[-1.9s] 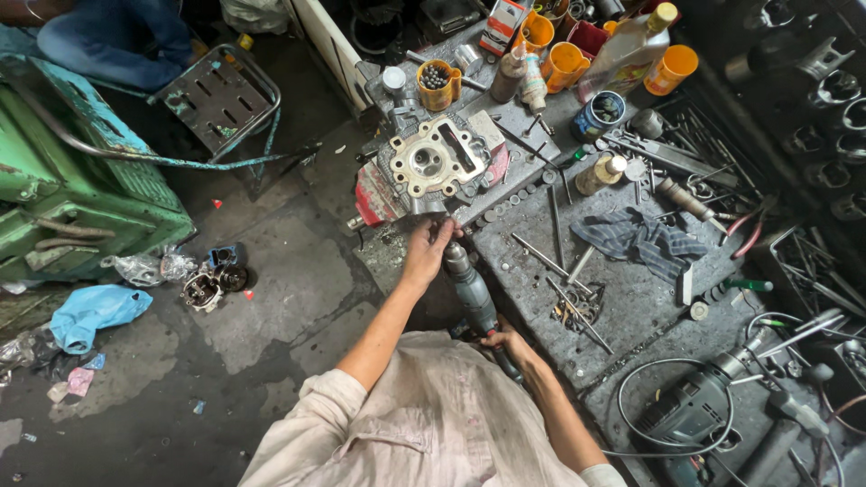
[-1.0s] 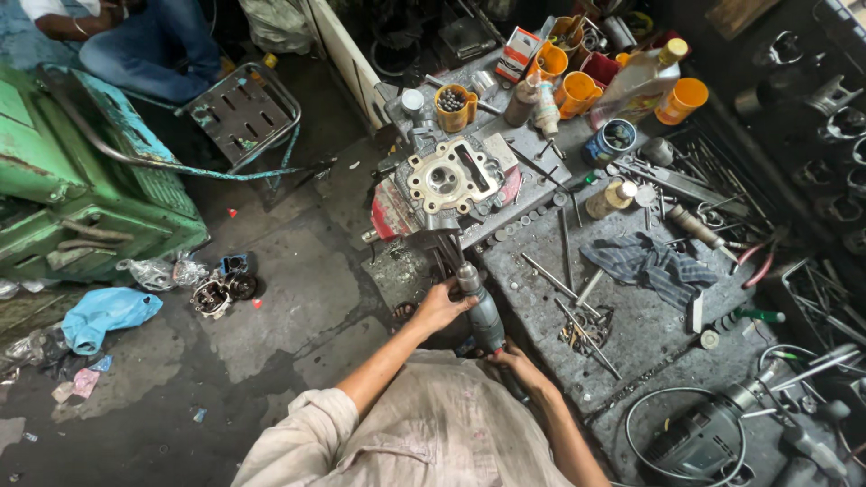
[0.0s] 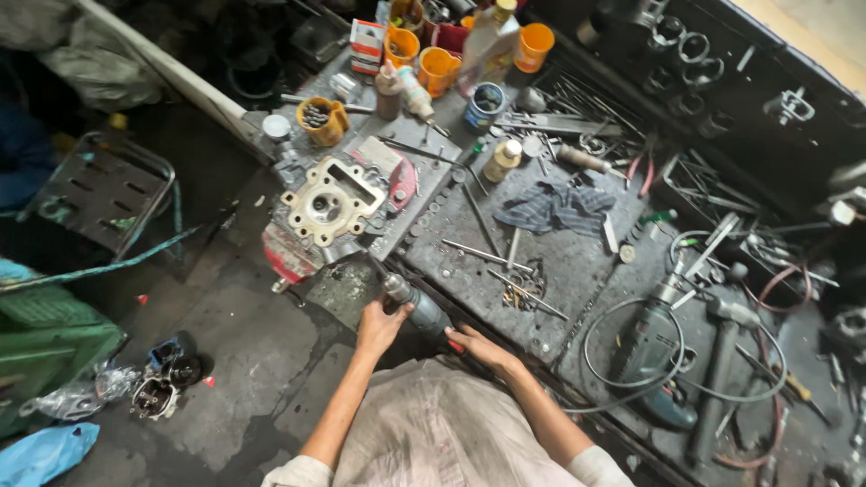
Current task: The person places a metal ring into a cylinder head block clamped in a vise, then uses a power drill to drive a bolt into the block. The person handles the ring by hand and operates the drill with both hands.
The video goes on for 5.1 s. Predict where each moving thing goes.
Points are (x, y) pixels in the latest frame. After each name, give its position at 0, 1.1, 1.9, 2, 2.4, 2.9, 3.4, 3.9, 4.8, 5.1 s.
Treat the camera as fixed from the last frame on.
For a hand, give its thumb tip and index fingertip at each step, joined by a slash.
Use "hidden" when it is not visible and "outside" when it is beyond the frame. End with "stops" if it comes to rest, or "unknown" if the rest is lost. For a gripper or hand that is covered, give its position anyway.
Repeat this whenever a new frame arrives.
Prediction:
left hand: (412, 305)/(400, 290) (409, 314)/(397, 290) (415, 313)/(395, 282) (414, 308)/(400, 284) (412, 298)/(393, 276) (409, 289)/(389, 274) (409, 289)/(389, 278) (413, 301)/(392, 283) stops
right hand: (450, 329)/(461, 325) (448, 347)/(452, 331) (451, 330)/(446, 339) (447, 335)/(443, 342) (439, 334)/(444, 322) (442, 328)/(443, 318) (443, 327)/(445, 318) (447, 333)/(449, 321) stops

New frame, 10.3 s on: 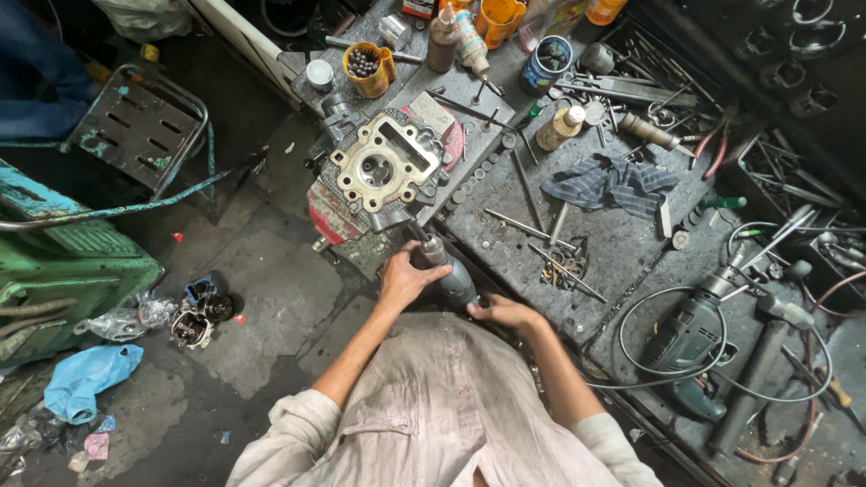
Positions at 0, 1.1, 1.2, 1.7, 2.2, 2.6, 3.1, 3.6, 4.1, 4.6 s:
left hand: (449, 271)/(420, 244) (442, 269)/(426, 253) (443, 267)/(425, 249) (444, 266)/(424, 245) (439, 225)/(433, 241) (444, 233)/(443, 234) (451, 272)/(449, 245) stops
right hand: (464, 307)/(478, 293) (473, 315)/(461, 303) (472, 315)/(460, 303) (474, 316)/(460, 304) (470, 320)/(459, 300) (473, 318)/(464, 297) (475, 318)/(464, 299) (479, 318)/(465, 300) (473, 318)/(466, 301) (470, 318)/(465, 300)

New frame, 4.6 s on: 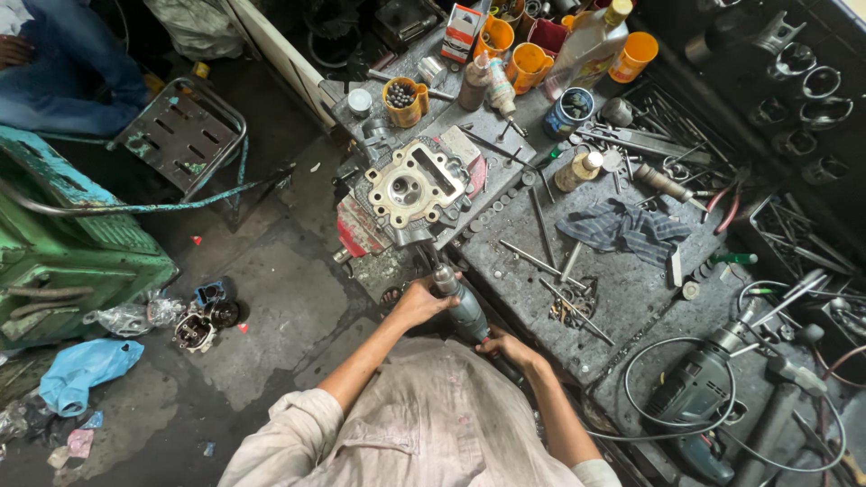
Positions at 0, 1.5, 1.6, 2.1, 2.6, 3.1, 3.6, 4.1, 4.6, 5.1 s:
left hand: (461, 301)/(458, 274) (449, 316)/(459, 289) (450, 318)/(460, 290) (461, 315)/(469, 286) (456, 300)/(457, 276) (456, 293)/(457, 272) (458, 293)/(458, 271) (459, 290)/(453, 264) (460, 291)/(451, 256) (458, 291)/(451, 257)
right hand: (475, 348)/(471, 331) (485, 355)/(491, 340) (486, 357)/(493, 342) (493, 358)/(501, 343) (485, 338)/(493, 324) (484, 331)/(487, 315) stops

